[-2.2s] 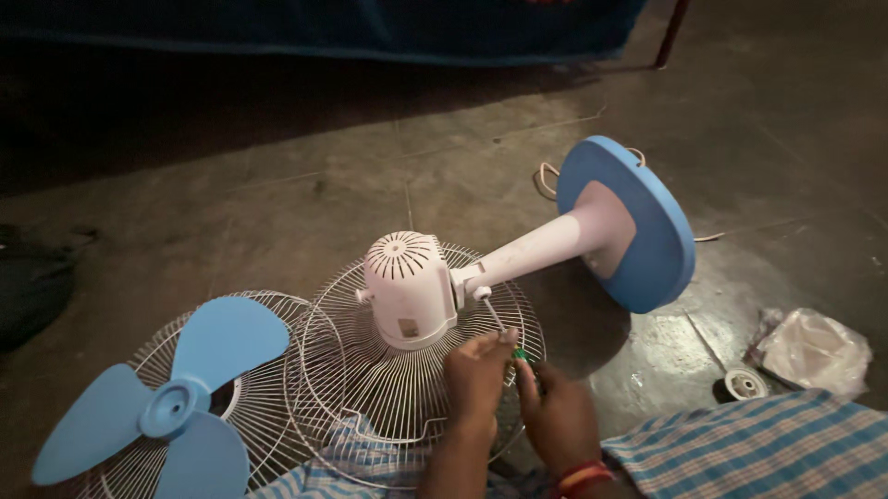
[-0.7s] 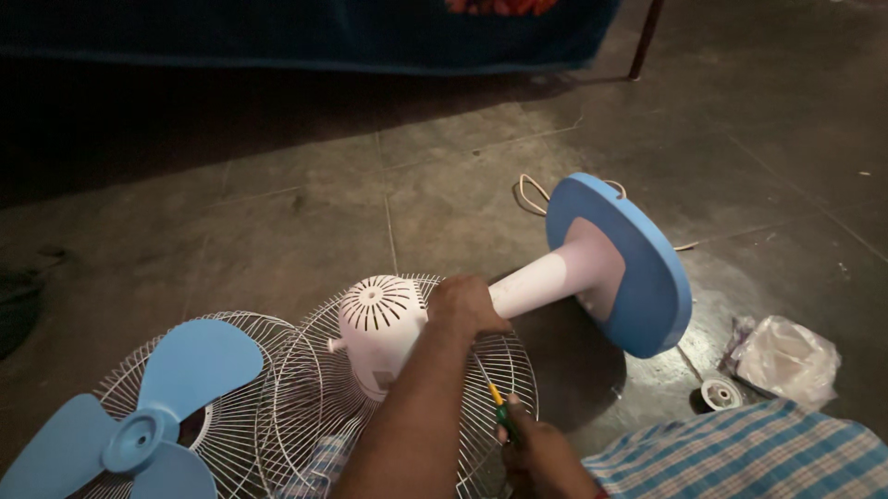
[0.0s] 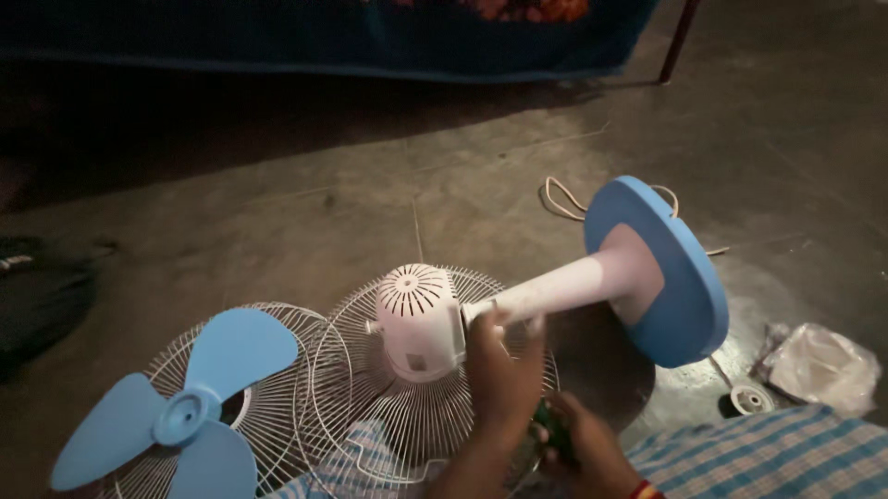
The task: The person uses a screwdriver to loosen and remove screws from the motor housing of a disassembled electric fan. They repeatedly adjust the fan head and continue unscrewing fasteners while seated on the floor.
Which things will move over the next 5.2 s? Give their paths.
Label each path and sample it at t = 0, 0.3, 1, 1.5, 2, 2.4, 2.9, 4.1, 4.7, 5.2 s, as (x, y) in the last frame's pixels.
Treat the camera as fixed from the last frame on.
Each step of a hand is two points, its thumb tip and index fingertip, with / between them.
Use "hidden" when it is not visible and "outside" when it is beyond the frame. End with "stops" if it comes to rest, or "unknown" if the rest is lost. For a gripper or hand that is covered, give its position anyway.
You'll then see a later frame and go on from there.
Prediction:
green-handled screwdriver: (542, 420) (523, 386) (530, 390) (524, 378) (524, 375) (527, 372) (523, 369) (521, 376) stops
white fan body with blue base and rear grille: (534, 297) (534, 297) (534, 297) (534, 284) (526, 280) (521, 279) (523, 282) stops
left hand: (539, 320)/(510, 308) (516, 347)/(529, 357) (477, 314)/(471, 294) (473, 306)/(474, 299) (470, 309)/(472, 300) (469, 305)/(472, 298) (479, 305)/(480, 297) (475, 310)/(475, 296) (477, 310)/(478, 296) (479, 302)/(480, 296)
right hand: (550, 395)/(534, 412) (538, 398)/(521, 410) (545, 376)/(526, 401) (535, 374)/(516, 396) (515, 381)/(528, 382) (519, 379)/(535, 379) (519, 373)/(526, 372) (522, 376)/(517, 391) (522, 379)/(513, 387) (510, 379)/(522, 374)

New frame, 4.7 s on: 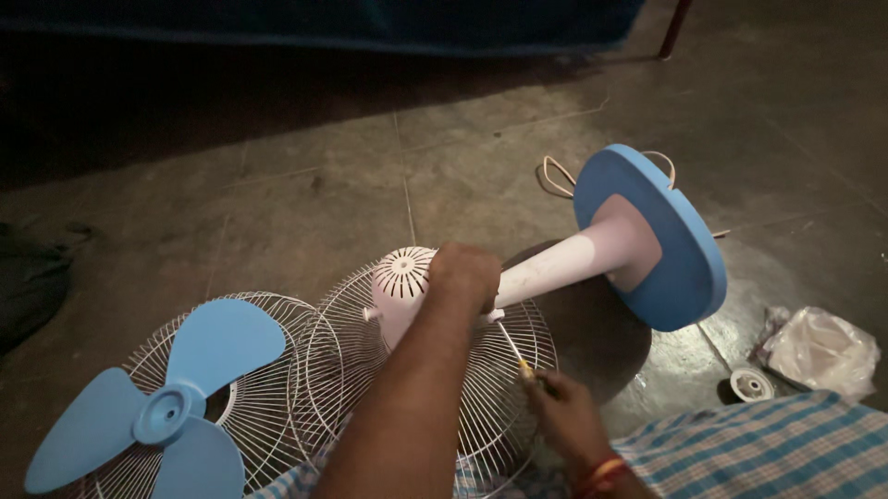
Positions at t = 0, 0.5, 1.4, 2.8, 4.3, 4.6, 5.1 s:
white fan body with blue base and rear grille: (534, 276) (537, 274) (534, 284) (538, 277) (545, 290) (548, 287) (552, 288)
left hand: (480, 302)/(481, 287) (483, 294)/(483, 286) (481, 303)/(482, 291) (522, 317)/(490, 286) (526, 337)/(512, 304) stops
right hand: (527, 374)/(518, 382) (515, 375)/(527, 368) (525, 365)/(513, 386) (534, 380)/(501, 383) (528, 407)/(530, 385) stops

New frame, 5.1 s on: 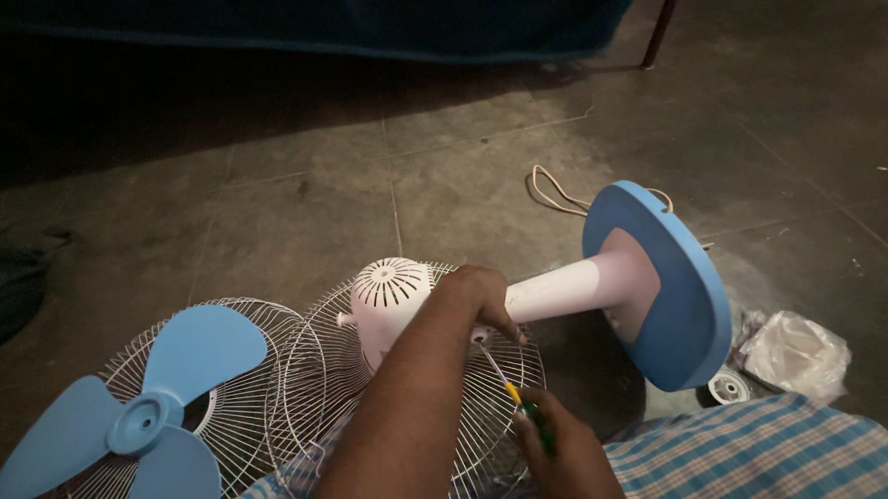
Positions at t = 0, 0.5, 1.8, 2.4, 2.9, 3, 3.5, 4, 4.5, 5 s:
green-handled screwdriver: (518, 399) (504, 409) (500, 409) (504, 391) (500, 405) (497, 407) (497, 405) (498, 402) (496, 401) (504, 400)
white fan body with blue base and rear grille: (537, 298) (536, 300) (535, 303) (521, 306) stops
left hand: (515, 350)/(493, 315) (510, 346)/(492, 316) (514, 343)/(493, 311) (505, 360)/(488, 374) (497, 383)/(494, 394) (494, 387)/(491, 395) (491, 384)/(491, 391) (492, 383)/(492, 385) (489, 380)/(493, 382) (500, 379)/(494, 383)
right hand: (515, 414)/(520, 388) (513, 398)/(487, 413) (501, 395)/(478, 404) (507, 405)/(511, 402) (506, 409)/(502, 406) (504, 411)/(501, 406) (501, 411)/(499, 406) (503, 408)/(501, 403) (509, 401)/(497, 407) (496, 411)/(506, 418)

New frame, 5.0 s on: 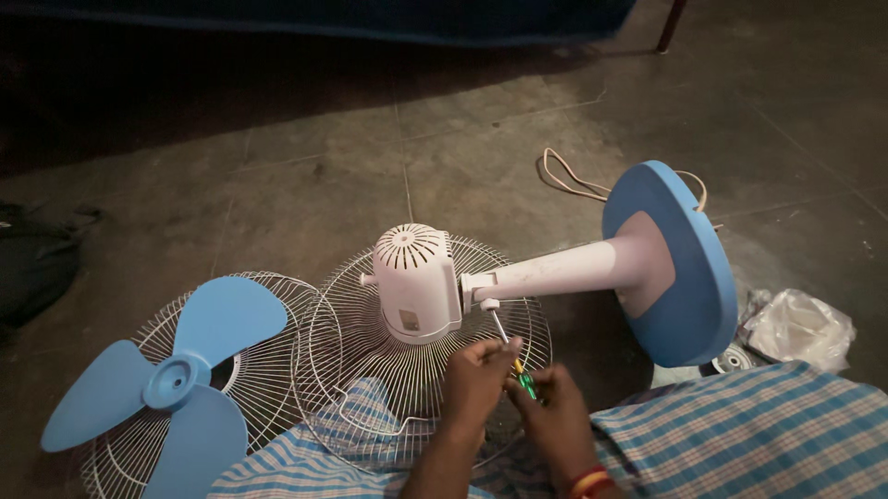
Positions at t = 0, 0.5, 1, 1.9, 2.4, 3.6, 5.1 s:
right hand: (512, 382)/(522, 389) (523, 377)/(500, 401) (513, 390)/(513, 399) (520, 379)/(511, 397) (511, 387)/(520, 394) (537, 370)/(515, 394) (526, 383)/(531, 385)

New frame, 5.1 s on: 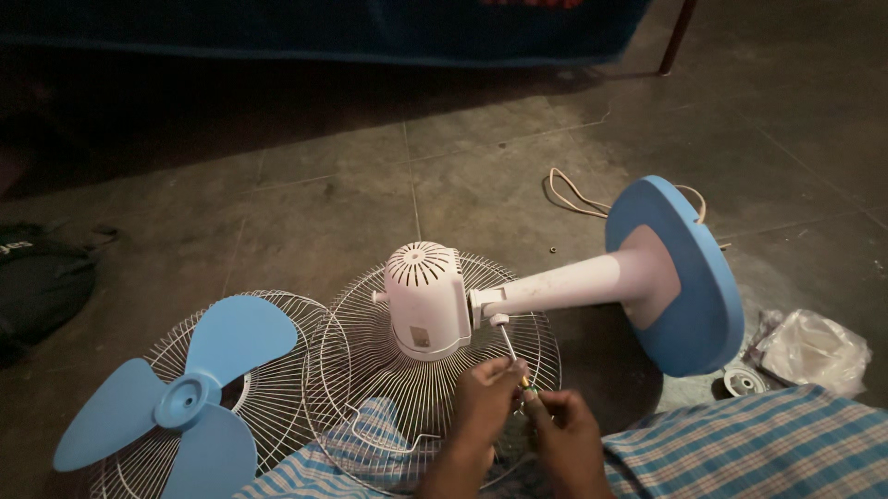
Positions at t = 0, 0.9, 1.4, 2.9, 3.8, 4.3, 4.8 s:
green-handled screwdriver: (526, 385) (522, 384) (517, 375) (583, 365) (610, 390) stops
left hand: (520, 367)/(521, 368) (486, 315)/(477, 298) (480, 295)/(478, 298) (514, 324)/(497, 342) (504, 309)/(504, 329) (484, 305)/(497, 328) (490, 307)/(509, 317)
right hand: (529, 400)/(535, 402) (526, 388)/(509, 404) (512, 380)/(507, 395) (583, 367)/(578, 363) (569, 318)/(575, 315) (518, 317)/(519, 278) (521, 324)/(517, 279)

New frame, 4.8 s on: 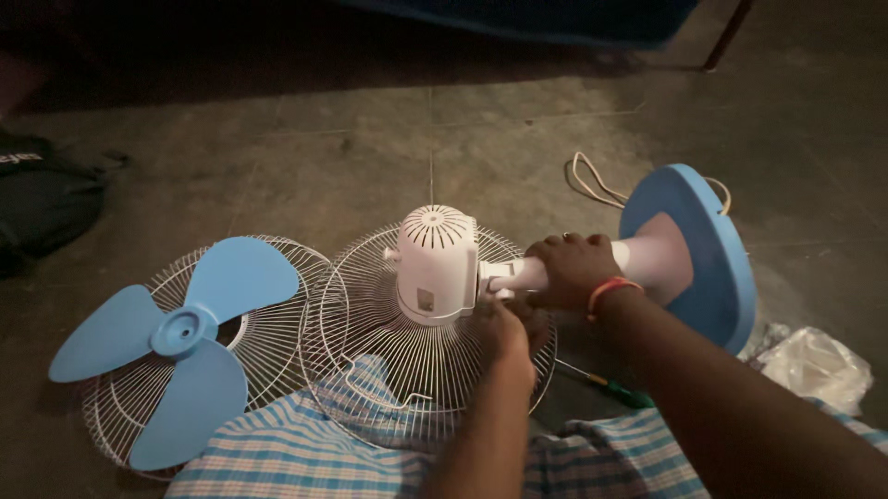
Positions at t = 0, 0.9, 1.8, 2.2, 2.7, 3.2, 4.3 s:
green-handled screwdriver: (605, 383) (605, 383) (595, 238) (579, 227) (562, 215) (542, 225) (630, 204)
left hand: (497, 285)/(515, 298) (495, 285)/(511, 294) (511, 288)/(511, 305) (496, 290)/(512, 297) (505, 294)/(510, 302) (522, 295)/(524, 307) (506, 296)/(521, 310)
right hand: (527, 306)/(529, 260) (591, 275)/(606, 272) (592, 251)/(567, 229) (536, 259)/(533, 252) (547, 197)/(551, 213) (538, 206)/(542, 236) (653, 196)/(629, 168)

